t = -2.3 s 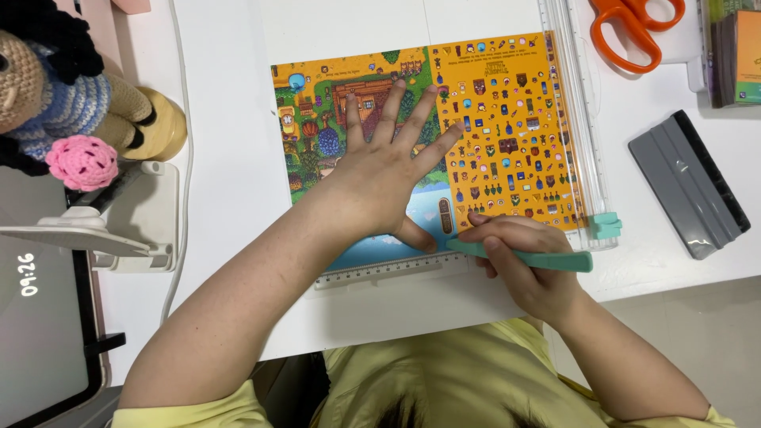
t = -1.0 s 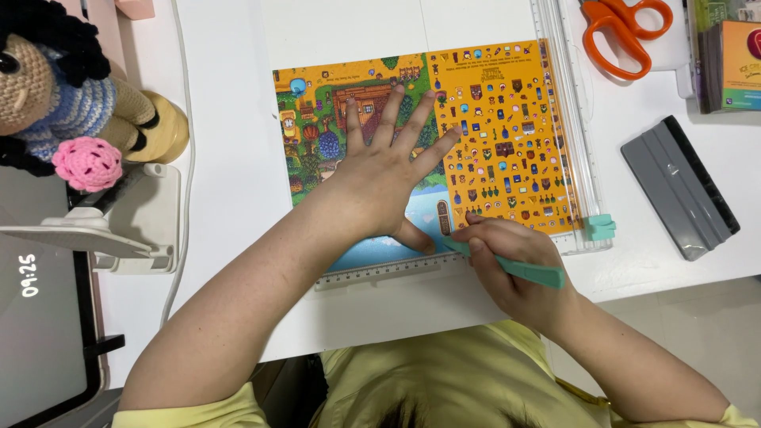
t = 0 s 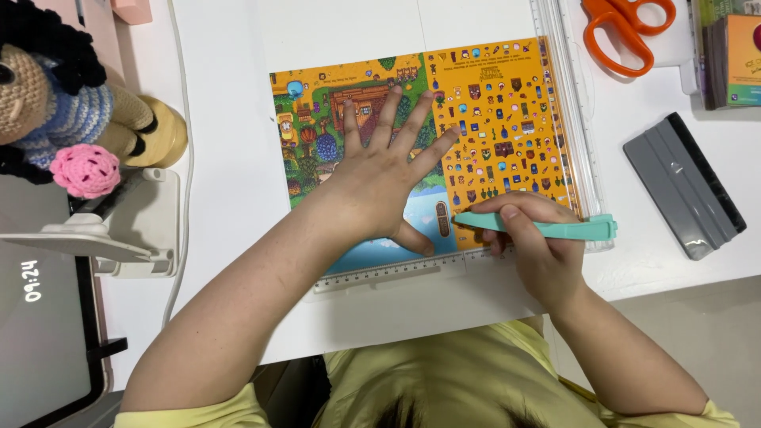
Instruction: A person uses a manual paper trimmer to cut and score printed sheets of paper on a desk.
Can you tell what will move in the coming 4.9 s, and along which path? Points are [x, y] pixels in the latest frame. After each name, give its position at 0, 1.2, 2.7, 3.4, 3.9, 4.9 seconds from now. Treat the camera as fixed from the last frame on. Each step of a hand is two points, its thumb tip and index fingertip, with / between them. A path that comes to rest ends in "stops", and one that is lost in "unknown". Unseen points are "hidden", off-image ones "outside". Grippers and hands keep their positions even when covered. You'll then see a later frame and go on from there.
mint green scoring tool: [530, 227] [521, 247] [514, 247] [506, 257] [502, 249] [519, 239]
right hand: [506, 207]/[477, 216] [488, 228]/[467, 242] [479, 233]/[460, 240] [475, 237]/[457, 241] [471, 227]/[457, 227] [487, 224]/[472, 240]

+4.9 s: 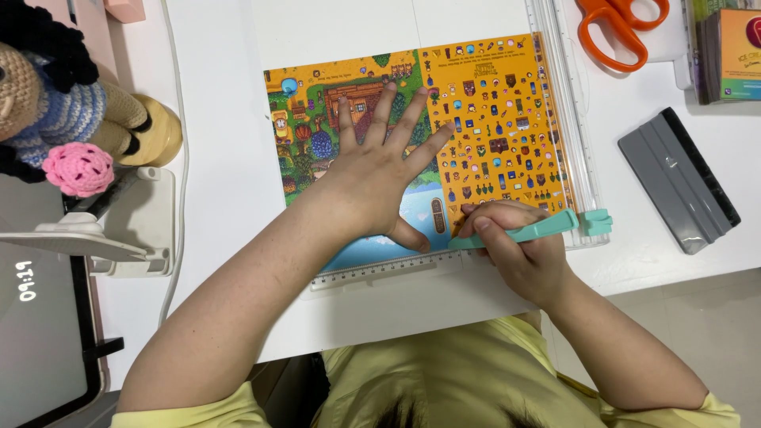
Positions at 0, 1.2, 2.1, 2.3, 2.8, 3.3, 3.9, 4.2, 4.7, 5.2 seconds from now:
mint green scoring tool: [515, 233] [507, 246] [516, 253] [514, 257] [503, 275] [504, 283] [498, 261] [497, 246] [507, 235] [509, 232]
left hand: [422, 254]/[451, 125] [423, 254]/[450, 125] [423, 254]/[451, 124] [423, 254]/[451, 124] [424, 254]/[451, 125] [424, 253]/[452, 123] [426, 251]/[451, 124] [424, 251]/[451, 124] [430, 252]/[432, 112] [316, 271]/[339, 172]
right hand: [482, 219]/[468, 235] [477, 222]/[462, 226] [481, 249]/[462, 232] [477, 249]/[456, 237] [476, 261]/[458, 244] [478, 264]/[459, 245] [471, 240]/[456, 224] [472, 225]/[455, 213] [476, 219]/[458, 210] [484, 213]/[459, 208]

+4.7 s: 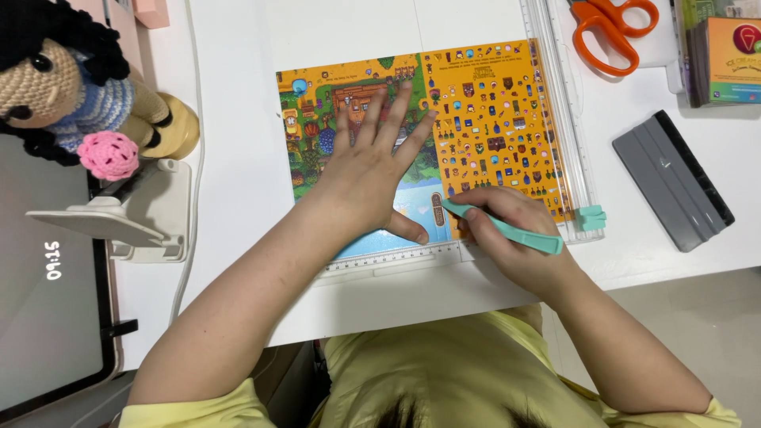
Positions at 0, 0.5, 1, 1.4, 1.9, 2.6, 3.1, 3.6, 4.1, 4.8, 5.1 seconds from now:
mint green scoring tool: [502, 227] [504, 224] [505, 224] [504, 225] [504, 225] [518, 239] [513, 244] [502, 268] [494, 236] [481, 199] [477, 187]
left hand: [429, 245]/[432, 111] [320, 261]/[343, 167] [309, 264]/[336, 183] [346, 244]/[335, 181] [426, 238]/[457, 133] [423, 241]/[457, 135] [424, 241]/[458, 134] [424, 240]/[457, 134] [424, 237]/[458, 135] [427, 239]/[449, 119] [430, 240]/[431, 109]
right hand: [472, 212]/[455, 203] [480, 206]/[457, 203] [479, 206]/[457, 203] [479, 207]/[455, 205] [480, 209]/[455, 204] [482, 223]/[471, 232] [476, 224]/[474, 245] [479, 242]/[465, 238] [467, 209]/[461, 205] [459, 176]/[457, 179] [453, 161]/[452, 166]

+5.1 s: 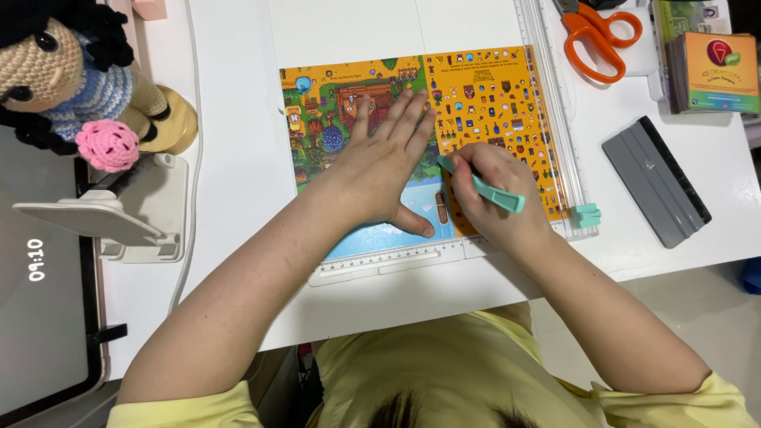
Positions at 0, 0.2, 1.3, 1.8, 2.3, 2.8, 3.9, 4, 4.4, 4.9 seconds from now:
mint green scoring tool: [480, 185] [476, 172] [463, 104] [454, 64] [458, 55] [506, 203] [498, 261] [497, 266] [488, 256] [480, 225]
left hand: [432, 240]/[433, 111] [432, 238]/[432, 112] [428, 240]/[427, 117] [431, 240]/[429, 117] [426, 239]/[428, 117] [431, 238]/[441, 118] [430, 238]/[447, 126] stops
right hand: [458, 161]/[455, 166] [454, 149]/[454, 155] [442, 84]/[444, 95] [437, 48]/[435, 64] [437, 36]/[432, 55] [470, 195]/[464, 195] [470, 241]/[468, 247] [470, 246]/[468, 252] [460, 234]/[461, 230] [455, 203]/[455, 207]

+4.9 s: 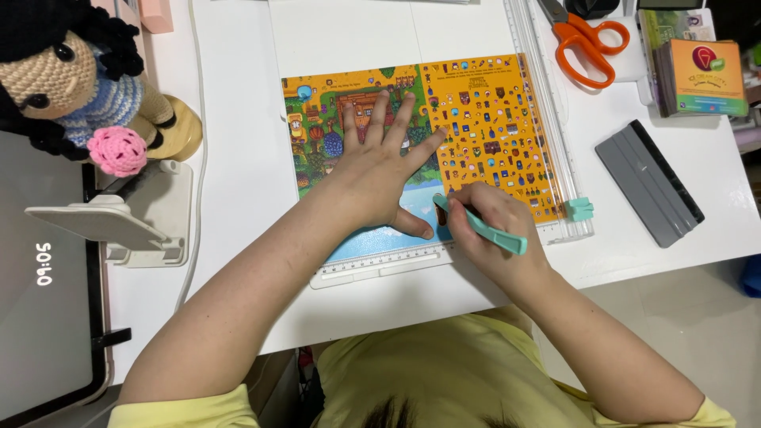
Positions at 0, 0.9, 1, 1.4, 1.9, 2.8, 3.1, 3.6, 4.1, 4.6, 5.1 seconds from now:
mint green scoring tool: [479, 226] [580, 199] [574, 207] [510, 246] [498, 254] [483, 253] [473, 225] [462, 182] [459, 161] [453, 143] [441, 110]
left hand: [429, 241]/[445, 132] [430, 240]/[445, 131] [429, 241]/[444, 131] [428, 238]/[457, 141] [430, 238]/[456, 140] [430, 239]/[456, 140] [429, 238]/[456, 140] [433, 239]/[419, 115] [434, 241]/[411, 115] [431, 237]/[408, 114] [431, 237]/[404, 113]
right hand: [454, 204]/[454, 209] [547, 177]/[535, 187] [546, 187]/[530, 193] [477, 238]/[464, 230] [466, 237]/[469, 246] [455, 225]/[459, 233] [447, 198]/[455, 210] [441, 157]/[441, 167] [438, 138]/[439, 150] [434, 123]/[438, 134] [423, 90]/[424, 97]

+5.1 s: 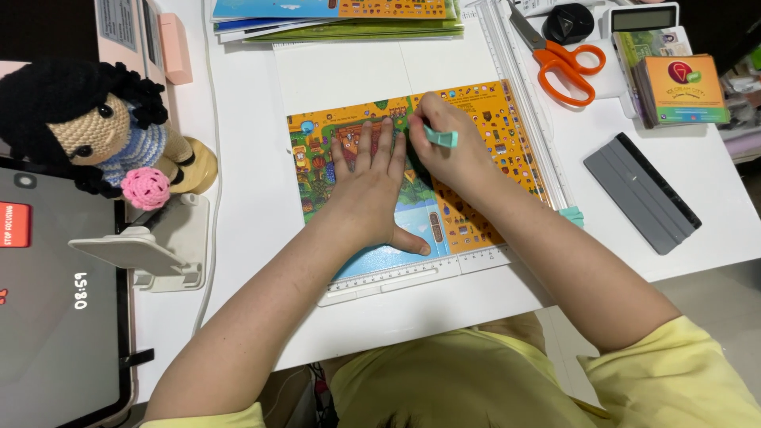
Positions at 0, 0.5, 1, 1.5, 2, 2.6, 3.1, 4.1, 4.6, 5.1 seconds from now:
mint green scoring tool: [433, 136] [423, 105] [440, 84] [493, 174] [502, 235] [499, 227] [502, 231] stops
left hand: [431, 254]/[400, 140] [427, 257]/[410, 143] [435, 256]/[410, 145] [430, 256]/[420, 151] [428, 258]/[422, 156] [409, 247]/[425, 150] [428, 265]/[422, 157] stops
right hand: [415, 120]/[417, 125] [407, 90]/[416, 96] [412, 76]/[411, 83] [454, 177]/[452, 169] [468, 238]/[463, 231] [467, 210]/[458, 240] [469, 212]/[464, 240] [471, 219]/[470, 247] stops

